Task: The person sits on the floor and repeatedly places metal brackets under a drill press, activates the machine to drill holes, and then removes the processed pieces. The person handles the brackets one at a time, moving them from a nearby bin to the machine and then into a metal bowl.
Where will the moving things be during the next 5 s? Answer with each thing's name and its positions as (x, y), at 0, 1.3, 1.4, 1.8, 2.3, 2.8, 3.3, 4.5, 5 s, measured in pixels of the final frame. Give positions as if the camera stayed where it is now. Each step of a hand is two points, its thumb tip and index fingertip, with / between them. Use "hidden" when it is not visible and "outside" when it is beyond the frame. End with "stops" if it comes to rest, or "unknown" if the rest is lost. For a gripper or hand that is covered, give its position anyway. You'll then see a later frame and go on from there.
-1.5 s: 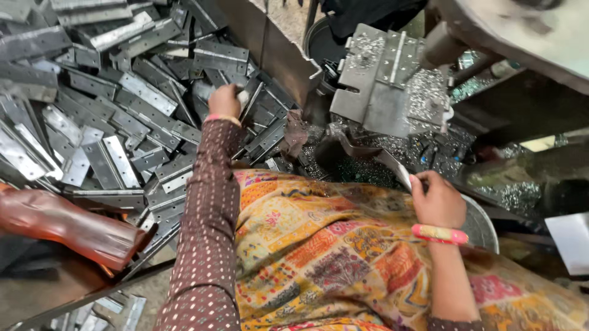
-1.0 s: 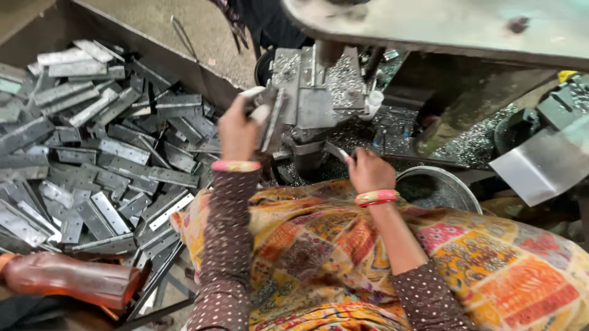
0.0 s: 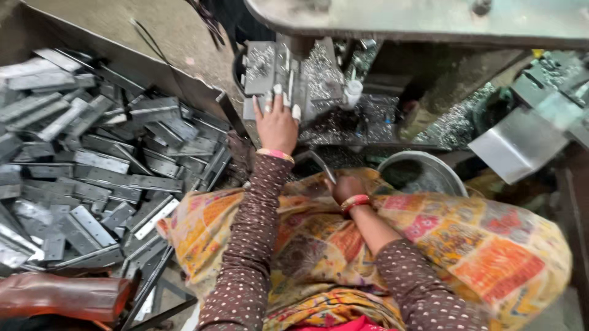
steel hinge bracket: (288, 86) (294, 77) (296, 78) (293, 76) (292, 72) (296, 71) (293, 103) (289, 97) (286, 97)
left hand: (294, 119)/(285, 112) (299, 103)/(296, 103) (297, 104)/(295, 106) (297, 106)/(293, 102) (295, 105)/(291, 101) (292, 97)/(292, 100) (295, 134)/(291, 130) (296, 123)/(288, 116) (289, 123)/(282, 116)
right hand: (326, 183)/(337, 186) (329, 183)/(341, 184) (327, 184)/(338, 187) (328, 175)/(341, 175) (326, 180)/(338, 182) (330, 187)/(343, 192) (337, 151)/(347, 152) (324, 166)/(338, 165) (324, 182)/(336, 183)

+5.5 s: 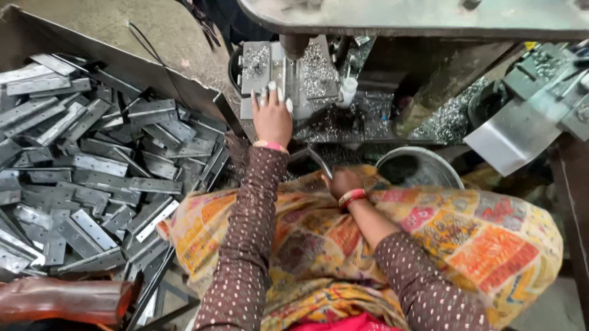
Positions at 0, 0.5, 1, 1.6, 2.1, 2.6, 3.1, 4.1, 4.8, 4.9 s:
bent metal press lever: (315, 156) (314, 159) (316, 151) (320, 158) (295, 156) (300, 154) (303, 153) (310, 153) (311, 163) (314, 160)
steel hinge bracket: (285, 80) (285, 76) (285, 75) (283, 74) (283, 74) (283, 74) (283, 74) (283, 74) (279, 61) (279, 59)
steel hinge bracket: hidden hidden hidden hidden hidden (178, 149) (177, 154) (259, 113) (279, 97) (280, 96)
left hand: (287, 112)/(283, 103) (290, 107)/(287, 106) (287, 105)/(285, 101) (255, 117)/(250, 109) (177, 155)/(151, 128) (183, 163)/(171, 154) (193, 171)/(164, 160) (269, 138)/(250, 128) (287, 123)/(280, 114) (285, 126)/(279, 118)
right hand: (323, 181)/(334, 182) (324, 179)/(335, 179) (325, 173)/(339, 171) (333, 182)/(348, 176) (323, 161)/(333, 160) (326, 160)/(335, 160) (328, 159)/(337, 159) (324, 161)/(333, 162) (322, 186)/(334, 190) (322, 186)/(334, 191)

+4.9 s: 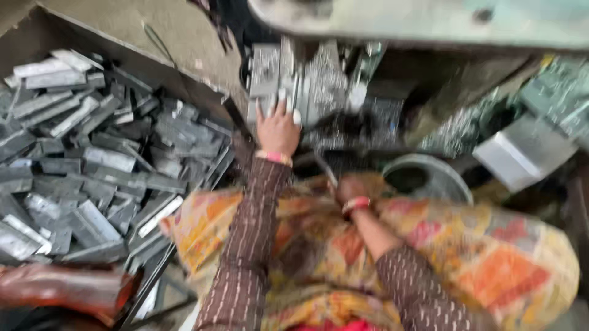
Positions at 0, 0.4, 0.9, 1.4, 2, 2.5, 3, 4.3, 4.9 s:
steel hinge bracket: (291, 93) (291, 90) (291, 84) (291, 73) (293, 70) (291, 90) (289, 93) (294, 93) (291, 86)
left hand: (294, 122)/(289, 114) (292, 118)/(289, 118) (294, 119)/(291, 111) (295, 111)/(293, 112) (294, 98)/(292, 97) (300, 124)/(297, 118) (285, 105)/(279, 104) (294, 118)/(289, 109) (293, 118)/(289, 102)
right hand: (326, 184)/(338, 190) (329, 176)/(344, 177) (326, 182)/(340, 186) (327, 185)/(341, 190) (327, 184)/(341, 188) (338, 144)/(349, 146) (337, 142)/(346, 144) (330, 178)/(341, 176) (326, 185)/(337, 188)

